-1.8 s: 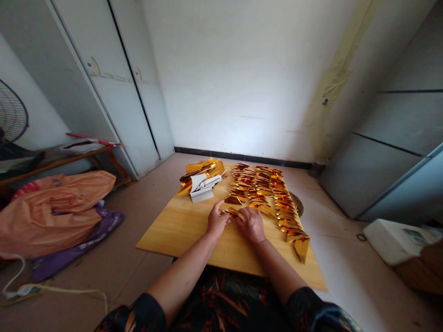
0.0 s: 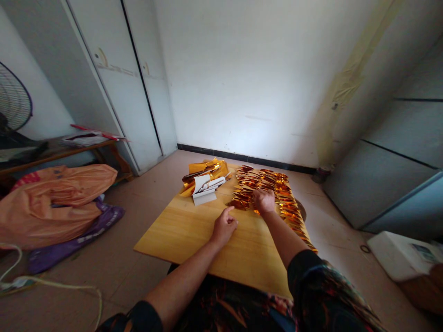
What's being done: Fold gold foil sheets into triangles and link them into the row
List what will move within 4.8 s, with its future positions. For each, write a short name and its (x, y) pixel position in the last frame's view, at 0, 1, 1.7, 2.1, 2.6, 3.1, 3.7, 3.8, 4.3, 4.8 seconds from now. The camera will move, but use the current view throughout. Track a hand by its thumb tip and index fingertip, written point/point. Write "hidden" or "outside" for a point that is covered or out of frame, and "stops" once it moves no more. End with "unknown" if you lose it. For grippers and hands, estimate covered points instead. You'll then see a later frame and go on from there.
white-backed gold foil sheet: (202, 184) (202, 184) (201, 183) (200, 182) (226, 202) (227, 217) (230, 244) (230, 244) (234, 245) (233, 241)
left hand: (237, 221)/(234, 208) (236, 225)/(237, 212) (200, 188)/(196, 181) (196, 187)/(197, 185) (219, 202)/(218, 197) (213, 212)/(210, 203) (212, 250)/(226, 234) (212, 246)/(226, 236) (216, 247)/(229, 243) (215, 242)/(229, 241)
right hand: (255, 194)/(255, 198) (254, 195)/(254, 194) (247, 203)/(247, 207) (244, 227)/(243, 233) (238, 221)/(234, 217) (240, 226)/(243, 212) (246, 227)/(238, 220) (244, 227)/(237, 220) (242, 225)/(239, 224) (248, 208)/(244, 205)

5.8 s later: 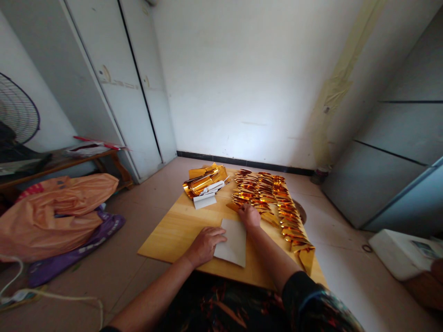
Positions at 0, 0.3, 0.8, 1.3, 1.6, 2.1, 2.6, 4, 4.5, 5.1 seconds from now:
left hand: (216, 242)/(230, 241) (217, 240)/(228, 241) (218, 217)/(227, 209) (229, 222)/(235, 213) (231, 221)/(236, 216) (230, 222)/(235, 213) (229, 223)/(234, 218) (228, 223)/(234, 211) (228, 223)/(235, 215) (228, 222)/(231, 218)

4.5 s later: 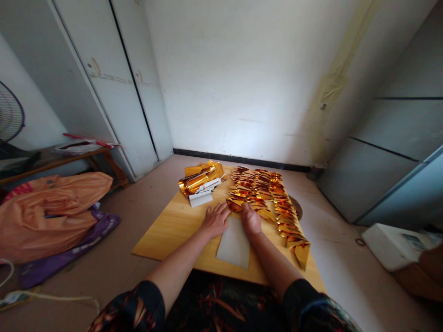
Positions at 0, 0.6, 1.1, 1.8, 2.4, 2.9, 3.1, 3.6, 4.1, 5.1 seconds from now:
partly folded gold foil piece: (235, 206) (233, 209) (230, 207) (228, 206) (228, 206) (229, 205) (229, 205) (230, 205) (231, 208) (232, 214)
left hand: (225, 220)/(231, 212) (224, 219)/(228, 215) (224, 205)/(225, 201) (224, 204)/(224, 204) (225, 203)/(223, 202) (225, 202)/(225, 201) (224, 204)/(224, 202) (227, 206)/(225, 201) (226, 208)/(226, 207) (229, 216)/(228, 213)
right hand: (244, 209)/(241, 208) (244, 210)/(241, 208) (237, 213)/(237, 211) (231, 206)/(233, 211) (234, 208)/(234, 205) (236, 206)/(237, 204) (237, 204)/(236, 206) (233, 208)/(235, 202) (235, 208)/(236, 210) (237, 217)/(237, 221)

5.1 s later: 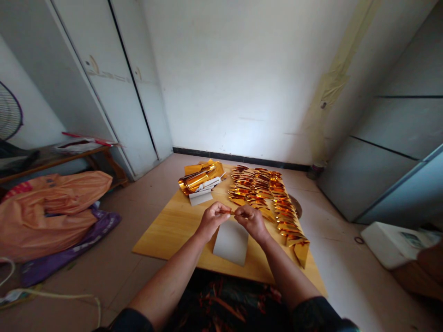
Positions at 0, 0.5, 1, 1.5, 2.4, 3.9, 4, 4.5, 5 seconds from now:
partly folded gold foil piece: (232, 213) (230, 215) (232, 215) (231, 212) (232, 210) (234, 206) (234, 206) (239, 203) (271, 203)
left hand: (229, 215)/(228, 211) (228, 219)/(229, 211) (228, 215)/(228, 211) (227, 212)/(229, 208) (233, 216)/(233, 201) (230, 212)/(227, 197) (231, 211)/(228, 196) (231, 210)/(227, 196) (225, 218)/(226, 206)
right hand: (237, 215)/(237, 219) (237, 215)/(237, 215) (238, 215)/(237, 217) (237, 215)/(235, 217) (242, 212)/(240, 213) (248, 212)/(244, 215) (248, 212)/(245, 215) (251, 208)/(248, 211) (280, 206)/(278, 209)

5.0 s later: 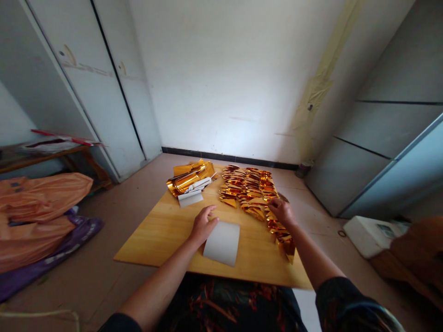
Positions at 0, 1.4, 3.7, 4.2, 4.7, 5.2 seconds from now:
white-backed gold foil sheet: (222, 243) (222, 243) (219, 226) (219, 230) (219, 230) (218, 223)
left hand: (216, 218)/(217, 207) (214, 220)/(216, 210) (215, 216)/(213, 207) (215, 225)/(215, 207) (218, 259)/(221, 232) (212, 226)/(214, 225)
right hand: (270, 205)/(268, 207) (267, 201)/(266, 203) (233, 234)/(223, 226) (231, 240)/(222, 235) (229, 244)/(225, 245) (229, 221)/(227, 225)

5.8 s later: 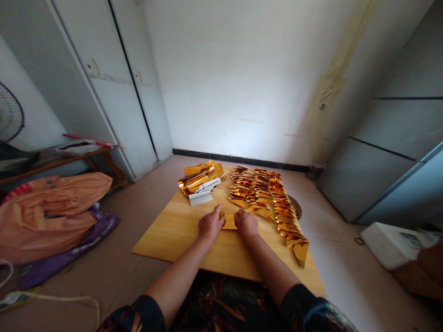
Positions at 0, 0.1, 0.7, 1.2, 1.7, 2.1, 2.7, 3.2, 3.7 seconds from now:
left hand: (223, 217)/(219, 205) (223, 217)/(220, 206) (223, 217)/(224, 218) (222, 229)/(225, 222) (222, 229)/(226, 222) (216, 228)/(225, 222) (218, 232)/(225, 223) (223, 229)/(224, 227) (223, 213)/(222, 211)
right hand: (237, 214)/(239, 217) (238, 214)/(239, 217) (238, 215)/(239, 215) (229, 232)/(226, 234) (229, 237)/(228, 236) (238, 238)/(239, 241) (242, 228)/(240, 229) (232, 238)/(232, 234) (238, 217)/(238, 214)

